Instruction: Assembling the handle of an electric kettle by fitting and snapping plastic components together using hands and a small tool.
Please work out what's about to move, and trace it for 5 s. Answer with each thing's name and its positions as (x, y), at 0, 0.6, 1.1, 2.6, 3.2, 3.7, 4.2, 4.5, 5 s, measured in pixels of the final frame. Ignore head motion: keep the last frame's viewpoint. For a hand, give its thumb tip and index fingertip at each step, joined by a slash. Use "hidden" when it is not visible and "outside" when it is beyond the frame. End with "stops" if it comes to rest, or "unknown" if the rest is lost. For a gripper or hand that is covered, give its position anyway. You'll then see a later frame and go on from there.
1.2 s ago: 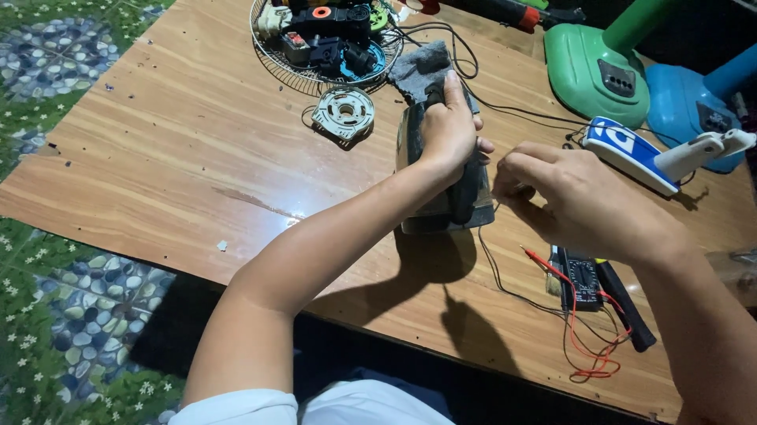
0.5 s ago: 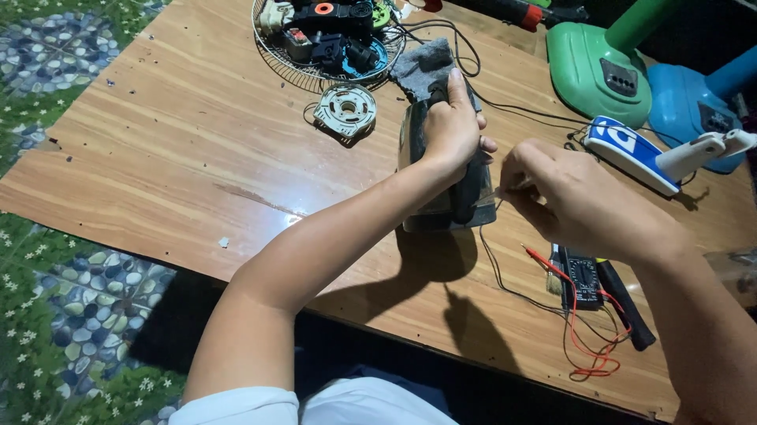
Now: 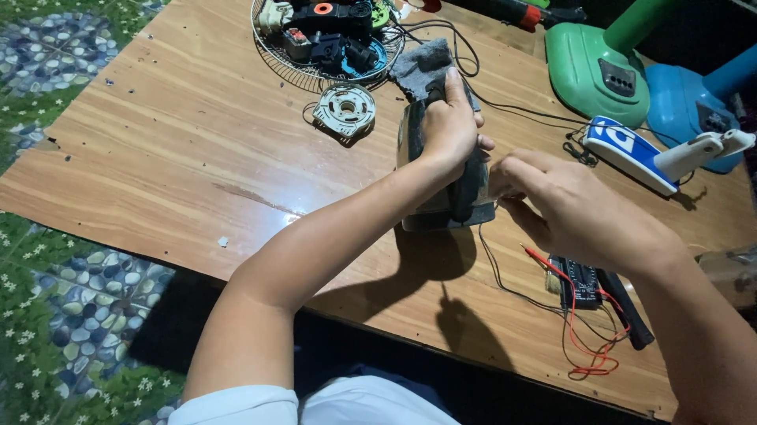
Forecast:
black-handled metal appliance: (445, 163) (446, 162) (441, 154) (435, 155) stops
right hand: (512, 205)/(498, 193) (519, 206)/(507, 199) (516, 206)/(504, 194) (509, 195)/(526, 200) (508, 202)/(532, 205) (511, 190)/(533, 194) (496, 199)/(523, 198) (509, 205)/(508, 196) (510, 209)/(493, 187)

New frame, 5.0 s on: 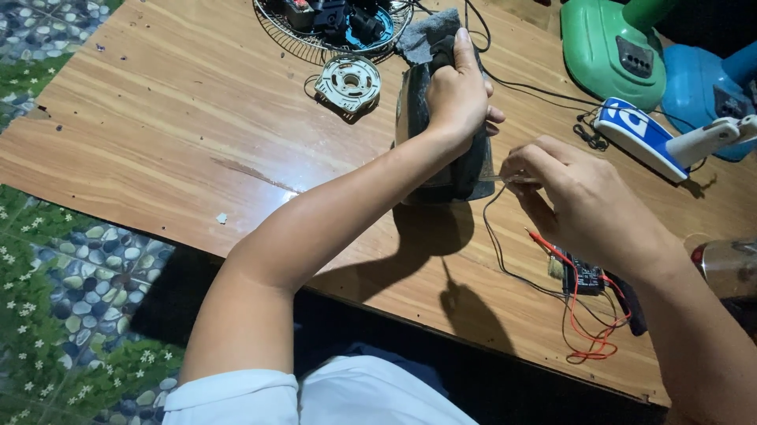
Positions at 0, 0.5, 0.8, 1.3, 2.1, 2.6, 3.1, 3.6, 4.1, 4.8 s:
small clear-handled screwdriver: (518, 179) (520, 171) (519, 172) (526, 174) (524, 178) (521, 179) (517, 178) (514, 175) (507, 174) (500, 177)
right hand: (525, 192)/(509, 169) (506, 173)/(523, 156) (515, 161)/(538, 158) (521, 161)/(546, 165) (522, 156)/(539, 168) (520, 159)/(537, 171) (515, 160)/(536, 171) (498, 163)/(526, 171) (503, 176)/(513, 167) (519, 192)/(510, 184)

